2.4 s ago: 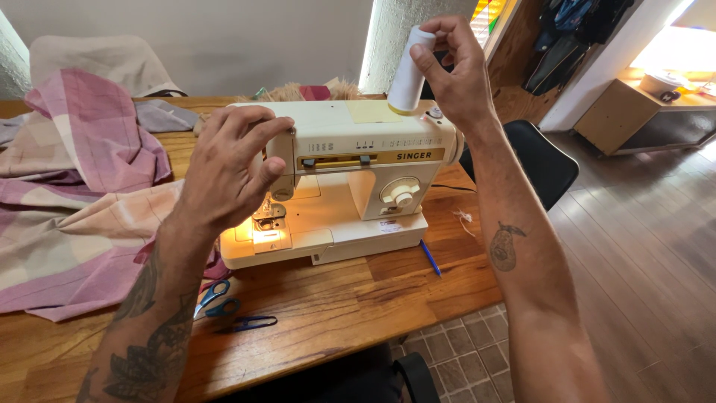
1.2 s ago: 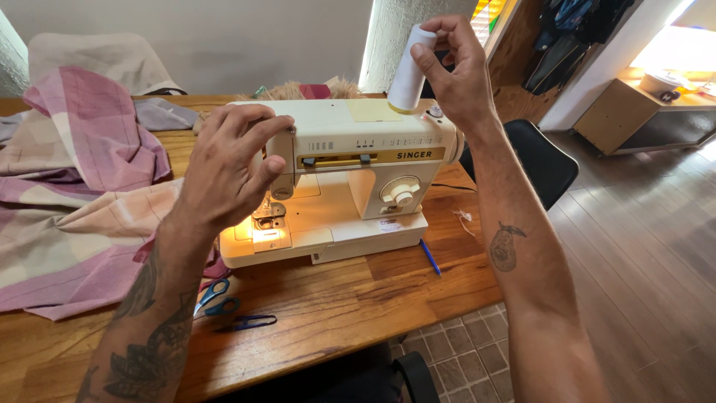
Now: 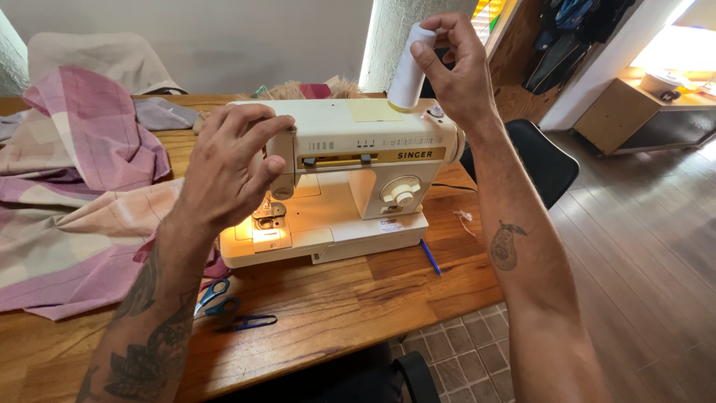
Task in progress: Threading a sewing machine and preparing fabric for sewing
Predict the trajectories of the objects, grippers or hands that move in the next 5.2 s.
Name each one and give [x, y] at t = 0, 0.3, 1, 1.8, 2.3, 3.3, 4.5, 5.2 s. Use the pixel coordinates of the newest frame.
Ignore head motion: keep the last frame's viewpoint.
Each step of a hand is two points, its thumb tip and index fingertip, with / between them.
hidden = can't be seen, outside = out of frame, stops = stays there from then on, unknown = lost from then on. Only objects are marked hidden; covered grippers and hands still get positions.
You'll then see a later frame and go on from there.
blue thread snips: [248, 324] [248, 324] [248, 324] [248, 324] [248, 324] [248, 324] [248, 324] [378, 242]
left hand: [280, 160]/[290, 122] [280, 161]/[291, 123] [278, 161]/[290, 121] [278, 164]/[276, 94] [282, 121]/[282, 120] [308, 123]/[304, 122] [162, 336]/[156, 326] [381, 118]/[363, 127]
right hand: [416, 45]/[424, 31] [416, 48]/[424, 32] [416, 46]/[425, 30] [409, 51]/[424, 24] [397, 69]/[414, 50] [417, 263]/[425, 257] [261, 372]/[249, 333] [391, 261]/[384, 230]

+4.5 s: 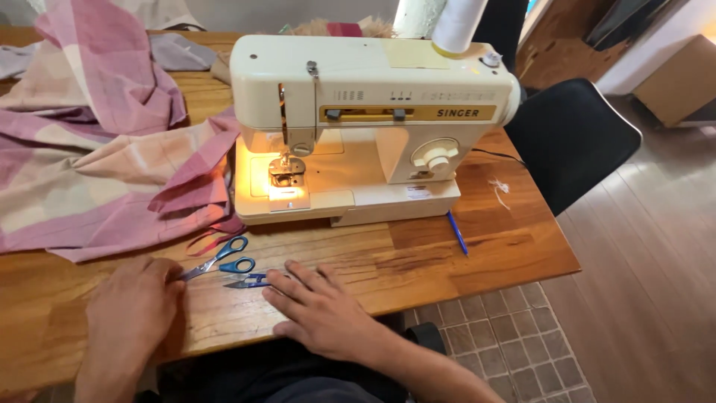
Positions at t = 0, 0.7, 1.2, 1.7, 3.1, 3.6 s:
blue thread snips: [251, 281] [410, 219] [500, 78] [473, 66] [442, 76] [440, 73]
left hand: [182, 285]/[177, 274] [424, 67]/[401, 78] [411, 45]/[414, 52] [426, 49]/[425, 55] [410, 48]/[403, 47] [412, 44]/[405, 51]
right hand: [276, 331]/[266, 292] [421, 236]/[416, 201] [494, 90]/[512, 59] [472, 77]/[484, 60] [431, 89]/[455, 68] [432, 82]/[451, 66]

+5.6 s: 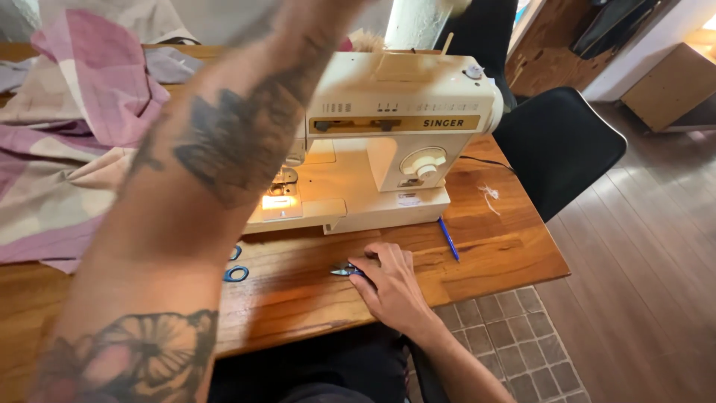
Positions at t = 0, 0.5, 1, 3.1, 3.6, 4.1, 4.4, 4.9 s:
white thread spool: [456, 4] hidden hidden [442, 58] stops
blue thread snips: [350, 271] [346, 269] [341, 264] [339, 267] [339, 267] [339, 266] [340, 265] [387, 262]
small white bobbin: [473, 72] [473, 72] [473, 72] hidden [318, 286] [296, 270] [281, 262] [279, 264]
left hand: outside/[346, 0] [279, 95]/[259, 105] [270, 136]/[248, 145] [323, 229]/[321, 213] [302, 289]/[316, 265] [300, 282]/[296, 253] [282, 275]/[267, 244] [277, 274]/[278, 264]

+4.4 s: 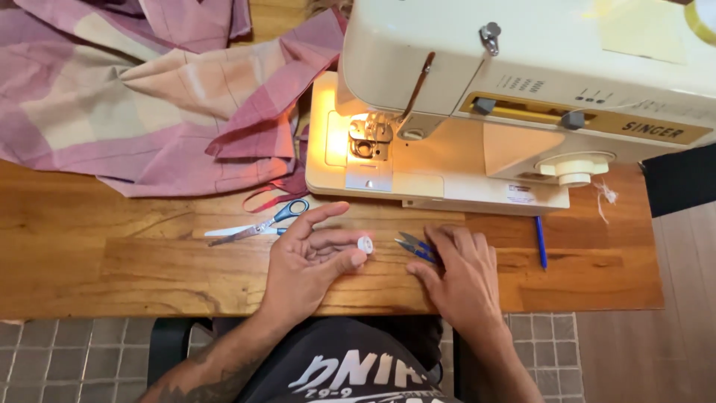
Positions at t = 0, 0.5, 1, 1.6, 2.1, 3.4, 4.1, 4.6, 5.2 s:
blue thread snips: [418, 249] [479, 265] [399, 266] [398, 262] [415, 242] stops
small white bobbin: [365, 244] [369, 254] [367, 256] [371, 256] [363, 245] [352, 251] [357, 225] [362, 204] hidden
left hand: [363, 257]/[348, 212] [363, 262]/[362, 247] [363, 261]/[366, 246] [369, 264]/[370, 249] [355, 248]/[363, 240] [356, 260]/[350, 245] [364, 259]/[357, 241] [355, 220]/[358, 200] [337, 177]/[337, 171]
right hand: [409, 264]/[428, 229] [475, 263]/[463, 265] [400, 275]/[396, 251] [401, 273]/[393, 251] [418, 252]/[421, 233] [433, 252]/[430, 259] [363, 264]/[361, 248] [360, 211]/[359, 197] [361, 153]/[366, 160]

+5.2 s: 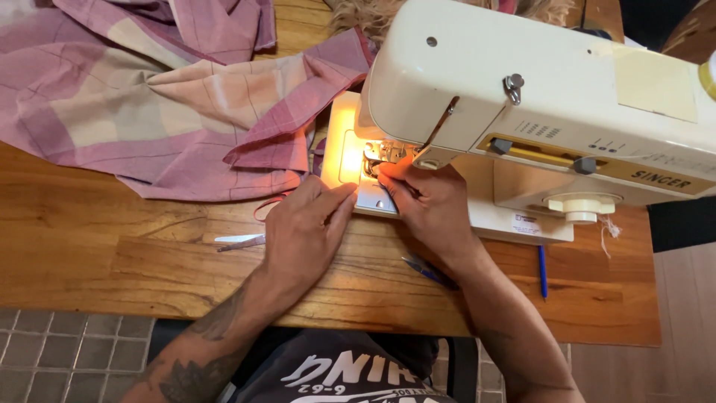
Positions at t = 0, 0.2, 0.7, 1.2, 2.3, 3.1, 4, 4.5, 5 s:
metal bobbin cover plate: [375, 198] [375, 198] [375, 198] [375, 198] [375, 198] [375, 198] [375, 196] [378, 176] [385, 175]
left hand: [354, 196]/[355, 190] [357, 198]/[357, 191] [366, 201]/[369, 195] [367, 205]/[369, 199] [336, 174]/[333, 170] [320, 118]/[320, 114] [301, 102]/[298, 96] [305, 101]/[303, 97] [292, 97]/[294, 88]
right hand: [379, 174]/[383, 182] [378, 176]/[387, 183] [385, 177]/[391, 181] [387, 184]/[390, 185] [409, 186]/[385, 175] [408, 187]/[391, 180] [384, 201]/[389, 201] [384, 188]/[392, 189] [418, 169]/[425, 178]

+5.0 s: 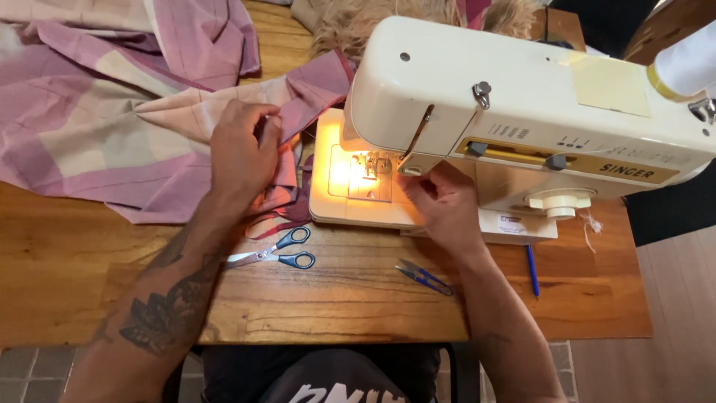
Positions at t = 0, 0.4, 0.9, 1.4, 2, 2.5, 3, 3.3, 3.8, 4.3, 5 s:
sewing machine handwheel: hidden [712, 152] [712, 152] [703, 159] [709, 160] [707, 162] [705, 160] [707, 171] outside outside outside
left hand: [277, 116]/[278, 108] [300, 127]/[303, 122] [359, 81]/[379, 43] [364, 148]/[380, 61] [471, 230]/[468, 191] [532, 219]/[514, 169] [539, 199]/[531, 172] [532, 210]/[528, 193] [370, 183]/[356, 199] [386, 25]/[442, 25] [428, 35]/[427, 61]
right hand: [402, 177]/[410, 186] [404, 172]/[407, 171] [427, 175]/[431, 182] outside/[668, 125] outside outside/[713, 123] outside/[648, 70] outside/[675, 62] outside/[687, 66] [623, 233]/[670, 231] [572, 95]/[570, 81]

